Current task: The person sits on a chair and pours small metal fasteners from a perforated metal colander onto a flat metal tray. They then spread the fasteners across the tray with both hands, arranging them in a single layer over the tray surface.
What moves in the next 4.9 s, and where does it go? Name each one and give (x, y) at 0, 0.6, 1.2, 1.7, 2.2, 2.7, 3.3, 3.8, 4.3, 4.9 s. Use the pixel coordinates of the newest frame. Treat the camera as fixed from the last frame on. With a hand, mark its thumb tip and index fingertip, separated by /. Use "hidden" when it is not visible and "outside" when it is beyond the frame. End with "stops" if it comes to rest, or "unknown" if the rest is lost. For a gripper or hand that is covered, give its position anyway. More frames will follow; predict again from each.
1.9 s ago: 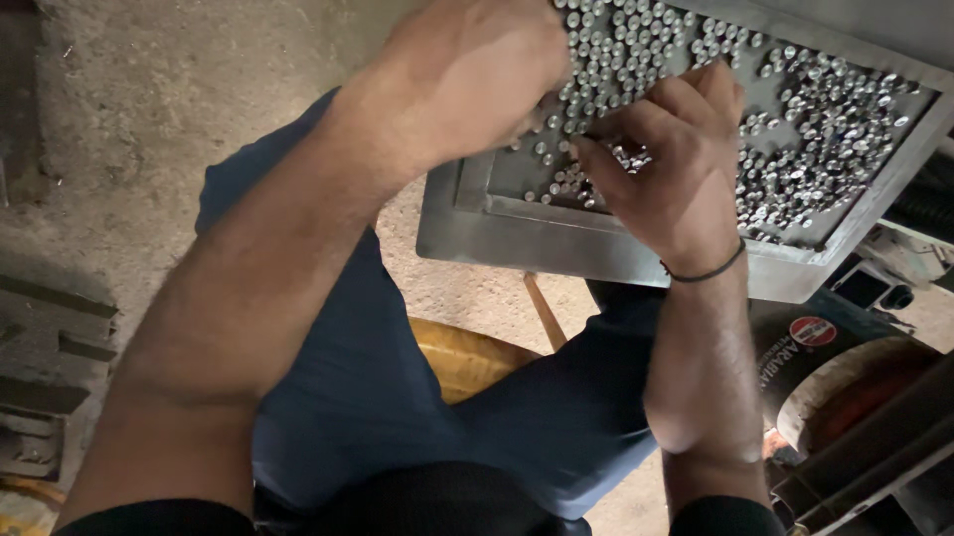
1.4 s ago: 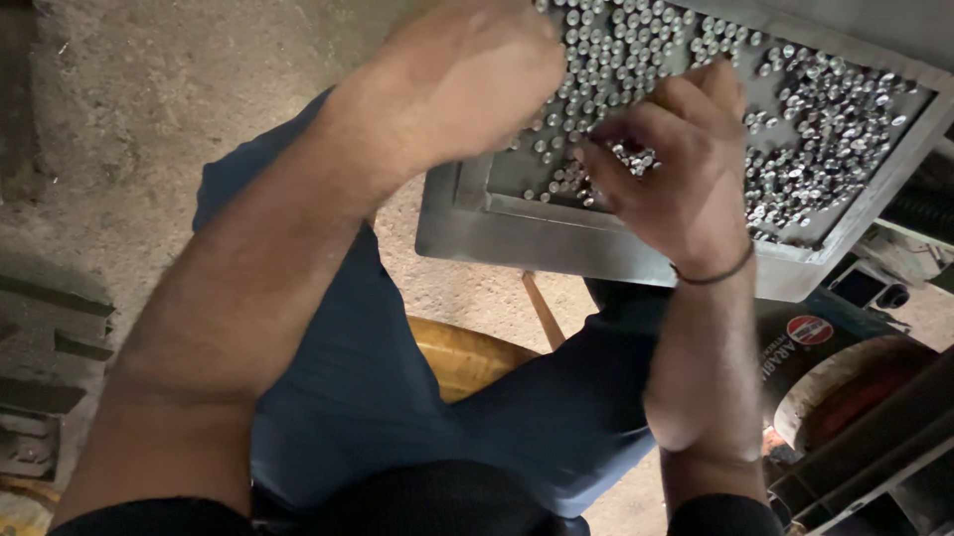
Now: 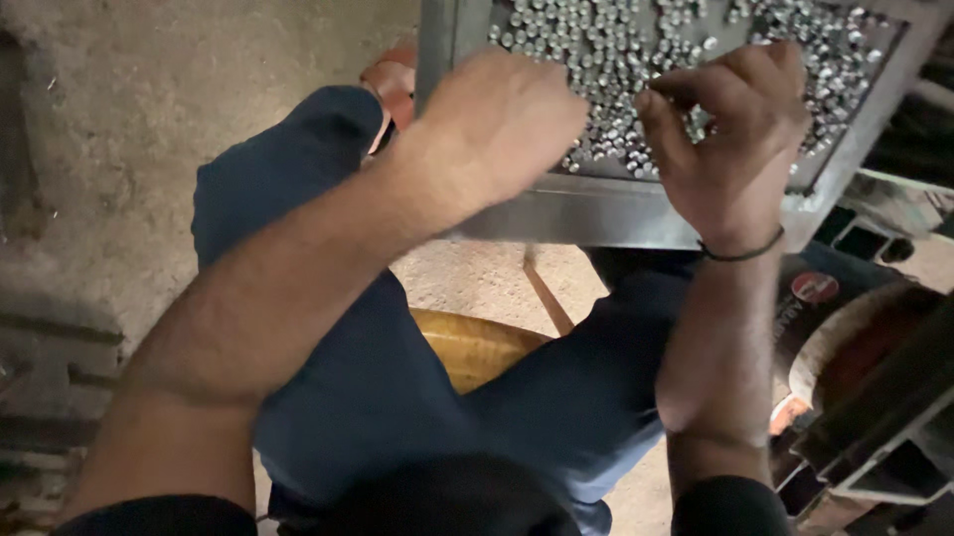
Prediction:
pile of small shiny metal fasteners: (671, 74) (700, 93) (686, 59) (693, 78) (687, 74) stops
left hand: (535, 127)/(532, 128) (561, 54)/(556, 39) (555, 60)/(549, 48) (548, 67)/(545, 53) (564, 82)/(560, 77) (576, 91)/(562, 86) (584, 78)/(573, 66) (582, 81)/(572, 75) (582, 68)/(573, 65) (597, 68)/(588, 51)
right hand: (662, 106)/(664, 101) (530, 158)/(623, 67) (616, 105)/(738, 33) (545, 163)/(642, 61) (574, 147)/(673, 49) (641, 96)/(656, 85) (642, 106)/(655, 102) (648, 75)/(659, 71) (645, 72)/(650, 44) (620, 61)/(627, 63)

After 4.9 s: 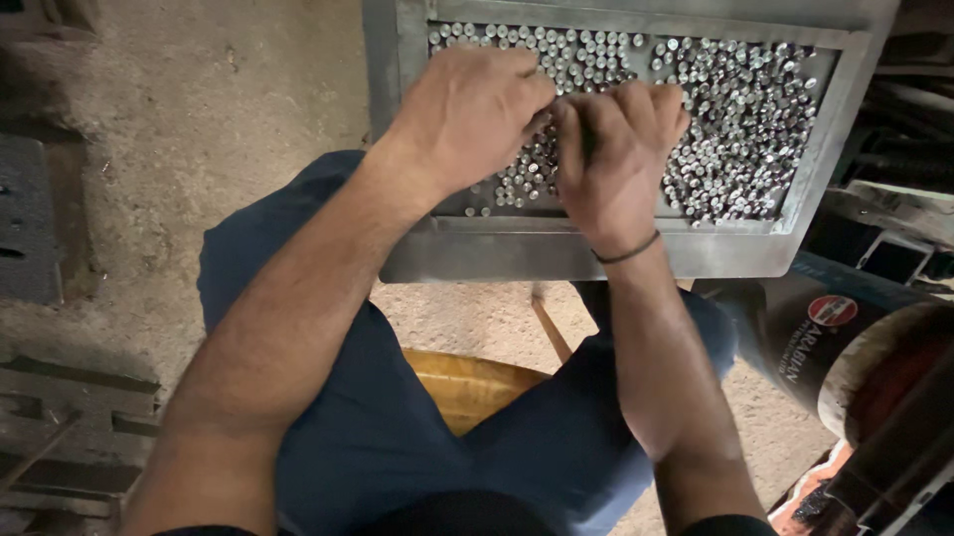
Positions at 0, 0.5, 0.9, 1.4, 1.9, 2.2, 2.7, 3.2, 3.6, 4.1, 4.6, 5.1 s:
left hand: (542, 117)/(531, 103) (537, 113)/(524, 101) (538, 117)/(521, 119) (543, 104)/(532, 108) (552, 109)/(530, 115) (558, 111)/(543, 114) (561, 116)/(542, 121) (556, 103)/(550, 106) (555, 124)/(538, 124) (546, 109)/(540, 105) (527, 127)/(526, 123) (531, 114)/(529, 115)
right hand: (566, 109)/(572, 110) (563, 121)/(563, 107) (616, 98)/(620, 90) (609, 125)/(609, 112) (607, 119)/(612, 126) (610, 140)/(614, 139) (620, 127)/(621, 134) (632, 136)/(632, 139) (611, 161)/(617, 167) (619, 180)/(622, 178) (600, 170)/(605, 175) (598, 170)/(607, 171)

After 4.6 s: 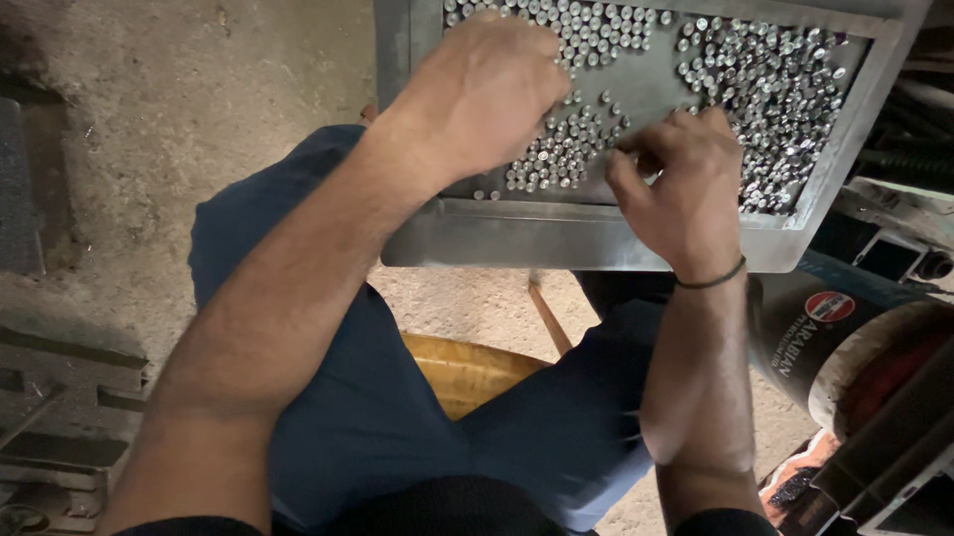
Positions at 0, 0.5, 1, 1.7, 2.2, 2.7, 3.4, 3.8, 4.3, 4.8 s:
left hand: (540, 104)/(538, 100) (545, 91)/(542, 92) (551, 98)/(543, 102) (544, 93)/(542, 90) (547, 127)/(543, 119) (540, 119)/(542, 114) (541, 118)/(537, 116) (542, 91)/(537, 89) (554, 117)/(552, 112) (556, 96)/(550, 93)
right hand: (613, 154)/(618, 159) (611, 154)/(619, 155) (605, 157)/(610, 159) (583, 155)/(590, 155) (578, 143)/(586, 142) (587, 141)/(594, 144) (591, 131)/(595, 130) (581, 128)/(582, 132) (584, 153)/(586, 152) (582, 150)/(588, 154)

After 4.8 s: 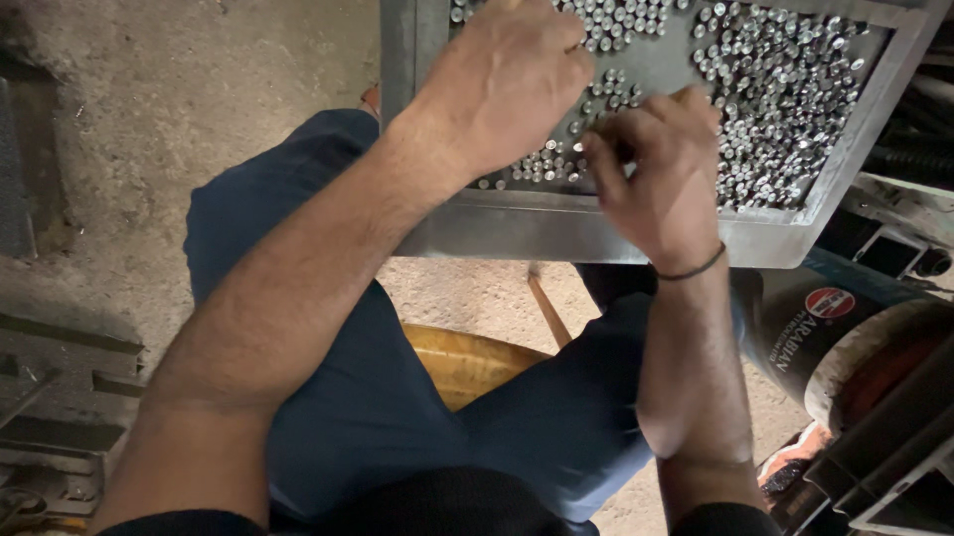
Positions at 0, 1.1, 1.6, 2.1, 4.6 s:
left hand: (565, 82)/(559, 79) (553, 101)/(550, 100) (525, 134)/(526, 135) (514, 134)/(517, 129) (527, 43)/(512, 31)
right hand: (590, 139)/(596, 143) (584, 171)/(588, 164) (591, 162)/(594, 164) (569, 165)/(576, 165) (620, 138)/(613, 133)

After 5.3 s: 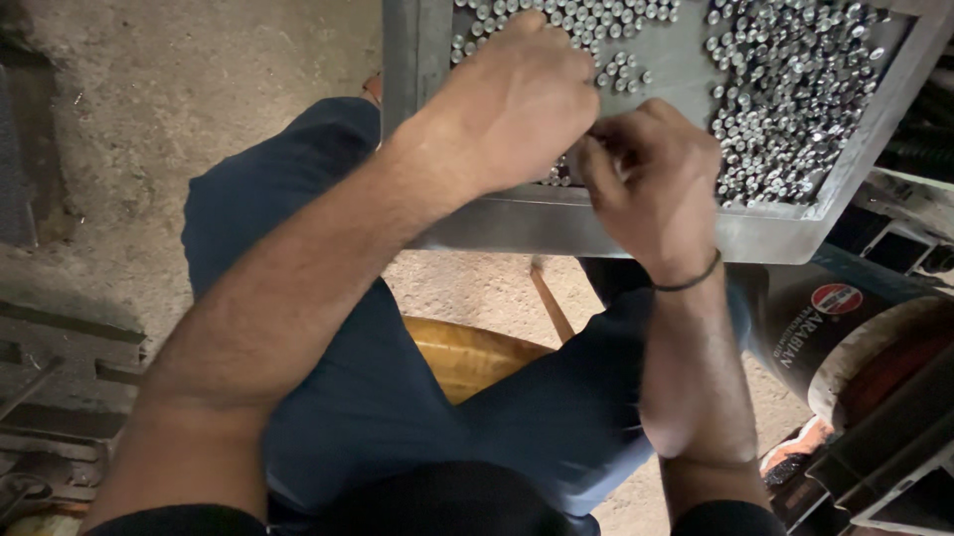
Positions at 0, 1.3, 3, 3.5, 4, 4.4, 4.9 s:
left hand: (557, 121)/(557, 115) (540, 162)/(541, 153) (597, 99)/(584, 91) unknown
right hand: (590, 141)/(597, 138) (739, 90)/(738, 73) (645, 121)/(648, 119) (658, 109)/(655, 109) (644, 138)/(650, 137) (629, 151)/(639, 145) (623, 138)/(636, 134)

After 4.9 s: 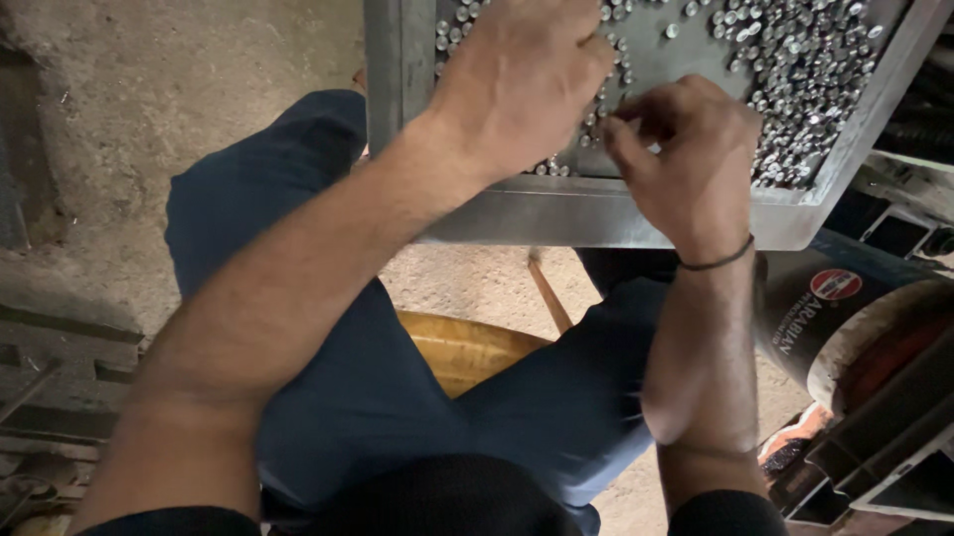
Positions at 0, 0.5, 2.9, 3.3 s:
left hand: (575, 84)/(576, 77) (566, 108)/(554, 105) unknown
right hand: (615, 123)/(628, 118) (584, 177)/(587, 172) (669, 58)/(662, 21) (636, 65)/(636, 54)

